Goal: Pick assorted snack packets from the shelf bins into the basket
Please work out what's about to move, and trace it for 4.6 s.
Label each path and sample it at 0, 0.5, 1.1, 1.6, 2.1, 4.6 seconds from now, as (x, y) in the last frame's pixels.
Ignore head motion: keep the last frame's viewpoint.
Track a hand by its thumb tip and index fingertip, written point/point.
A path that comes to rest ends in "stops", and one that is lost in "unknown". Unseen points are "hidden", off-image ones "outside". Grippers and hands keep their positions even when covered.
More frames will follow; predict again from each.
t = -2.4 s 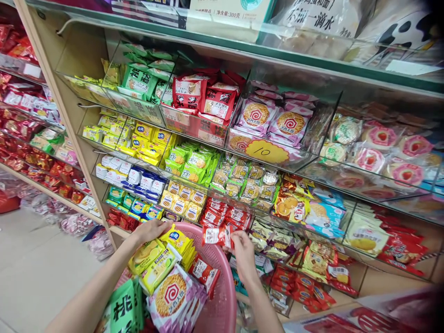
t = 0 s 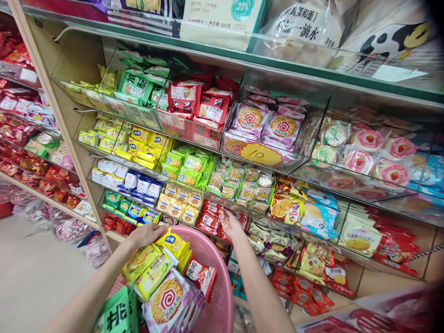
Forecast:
small red and white snack packet: hidden hidden hidden (211, 258) (202, 273) (194, 274)
right hand: (225, 209)/(223, 209) (221, 207)/(222, 207) (217, 212)/(218, 217) (216, 262)/(218, 268) (206, 276)/(209, 290) (241, 214)/(238, 216)

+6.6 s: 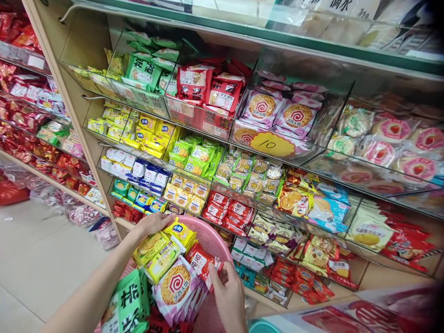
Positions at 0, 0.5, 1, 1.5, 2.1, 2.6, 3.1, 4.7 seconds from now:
small red and white snack packet: hidden hidden hidden hidden (238, 211) (238, 211) (237, 213) (196, 257)
right hand: (211, 266)/(217, 278) (216, 266)/(213, 281) (214, 259)/(216, 276) (203, 286)/(210, 254) (241, 214)/(241, 204) (240, 216)/(242, 204) (241, 214)/(242, 205) (198, 254)/(198, 252)

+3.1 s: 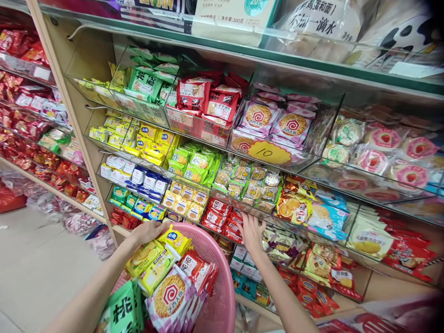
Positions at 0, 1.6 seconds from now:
small red and white snack packet: (237, 220) (195, 267)
right hand: (241, 221)/(241, 212) (197, 264)/(196, 262)

